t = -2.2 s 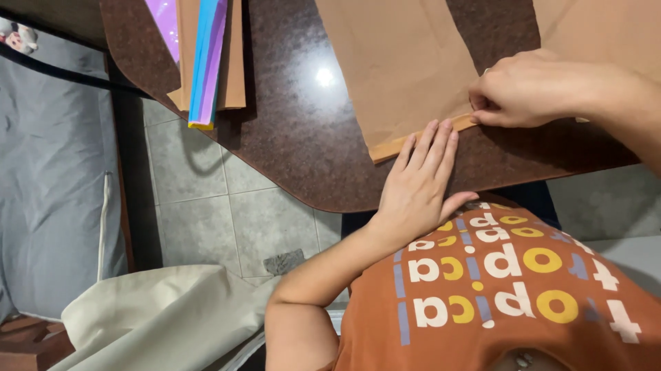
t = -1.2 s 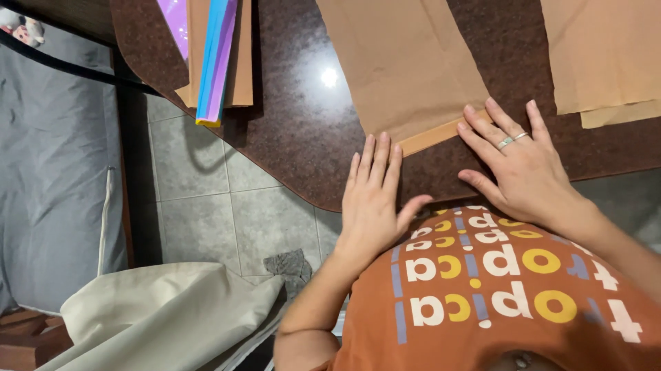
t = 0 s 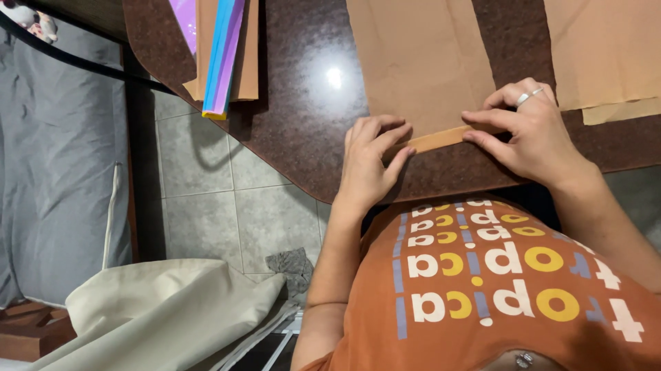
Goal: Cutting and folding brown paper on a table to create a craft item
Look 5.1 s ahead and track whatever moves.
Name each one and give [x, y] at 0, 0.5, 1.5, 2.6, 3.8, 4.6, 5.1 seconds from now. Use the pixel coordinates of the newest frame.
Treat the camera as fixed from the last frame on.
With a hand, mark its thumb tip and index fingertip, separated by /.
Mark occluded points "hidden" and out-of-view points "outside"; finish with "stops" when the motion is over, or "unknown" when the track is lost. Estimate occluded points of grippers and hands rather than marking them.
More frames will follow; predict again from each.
brown paper sheet with pleated edge: [424, 68] [428, 69] [413, 95] [426, 80] [423, 77] [424, 82] [413, 85]
left hand: [412, 148]/[409, 131] [411, 146]/[408, 135] [422, 192]/[419, 191] [405, 163]/[400, 153] [393, 157]/[384, 155] [434, 169]/[430, 153] [429, 165]/[425, 162]
right hand: [465, 134]/[466, 114] [469, 129]/[472, 119] [478, 191]/[476, 183] [502, 138]/[517, 128] [502, 129]/[516, 124] [480, 151]/[490, 145] [459, 166]/[461, 152]

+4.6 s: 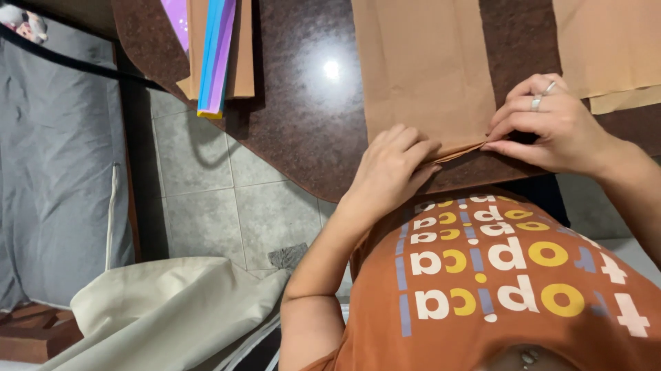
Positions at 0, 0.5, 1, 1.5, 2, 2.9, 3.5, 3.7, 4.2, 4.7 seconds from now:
brown paper sheet with pleated edge: [426, 74] [414, 78] [416, 71] [418, 77] [420, 73] [423, 70] [415, 74] stops
left hand: [437, 164]/[433, 147] [432, 160]/[428, 157] [422, 161]/[426, 151] [414, 160]/[409, 160] [407, 150]/[398, 151] [406, 150]/[399, 146] [394, 145]/[395, 153] [392, 150]/[399, 151] [378, 147]/[376, 139] [445, 146]/[440, 131]
right hand: [484, 145]/[495, 138] [463, 161]/[464, 146] [465, 153]/[470, 145] [472, 149]/[472, 143] [473, 137]/[477, 134] [469, 136]/[476, 124] [469, 131]/[486, 131] [471, 131]/[489, 129] [473, 131]/[492, 129] [476, 134]/[484, 122]

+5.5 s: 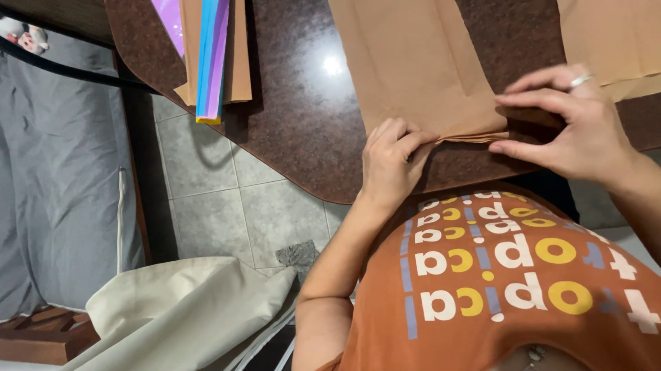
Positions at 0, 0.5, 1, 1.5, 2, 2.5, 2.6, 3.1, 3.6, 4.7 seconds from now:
left hand: [436, 139]/[434, 135] [434, 140]/[433, 136] [399, 155]/[396, 148] [386, 142]/[379, 148] [387, 145]/[377, 130] [392, 161]/[419, 133] [378, 165]/[405, 138] [443, 146]/[437, 125] [422, 163]/[424, 131] [407, 137]/[397, 134]
right hand: [492, 145]/[499, 102] [466, 133]/[475, 127] [481, 129]/[481, 118] [480, 119]/[487, 109] [473, 116]/[476, 95] [512, 138]/[470, 113] [523, 138]/[488, 110] [471, 131]/[466, 114] [472, 150]/[468, 122] [472, 120]/[479, 113]

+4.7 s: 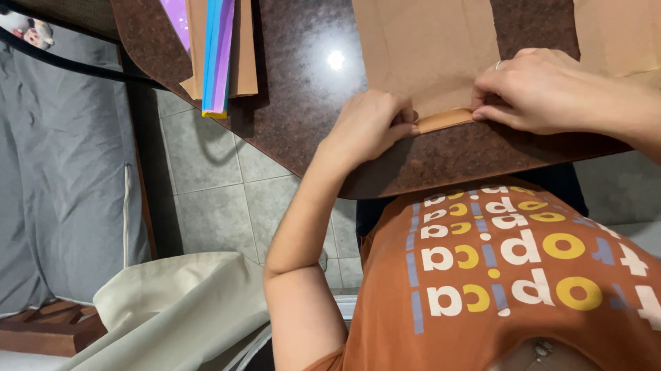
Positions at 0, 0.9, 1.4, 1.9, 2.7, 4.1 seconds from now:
brown paper sheet with pleated edge: [430, 60] [426, 62] [411, 65] [427, 66] [424, 67] [432, 71]
left hand: [412, 131]/[403, 127] [406, 126]/[405, 126] [400, 125]/[398, 116] [411, 139]/[371, 91] [419, 140]/[412, 127] [395, 139]/[396, 135]
right hand: [479, 113]/[486, 106] [479, 105]/[482, 101] [473, 103]/[489, 107] [477, 102]/[491, 104] [498, 116]/[499, 70] [492, 108]/[502, 95]

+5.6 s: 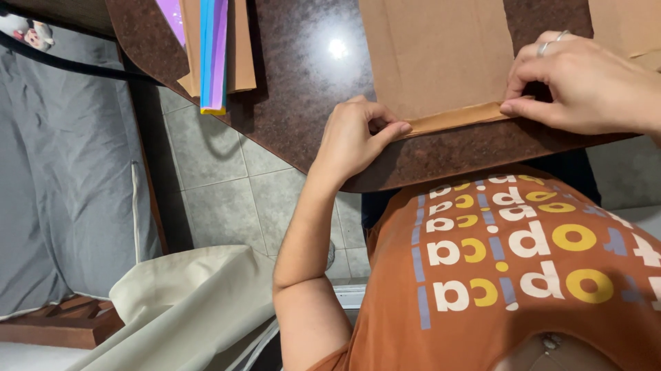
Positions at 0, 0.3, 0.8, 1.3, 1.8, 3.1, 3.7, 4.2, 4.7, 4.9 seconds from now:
brown paper sheet with pleated edge: [440, 62] [439, 62] [441, 61] [438, 42] [441, 43] [444, 46] [444, 51] [445, 54] stops
left hand: [407, 127]/[399, 127] [406, 130]/[392, 134] [414, 129]/[420, 112] [439, 152]/[452, 110] [466, 176]/[442, 116] [464, 177]/[434, 117] [467, 176]/[428, 119] stops
right hand: [505, 109]/[516, 103] [504, 109]/[520, 100] [504, 109]/[481, 90] [484, 138]/[457, 106] [480, 169]/[477, 99] [484, 174]/[481, 102] [484, 174]/[490, 97] [486, 165]/[492, 98] stops

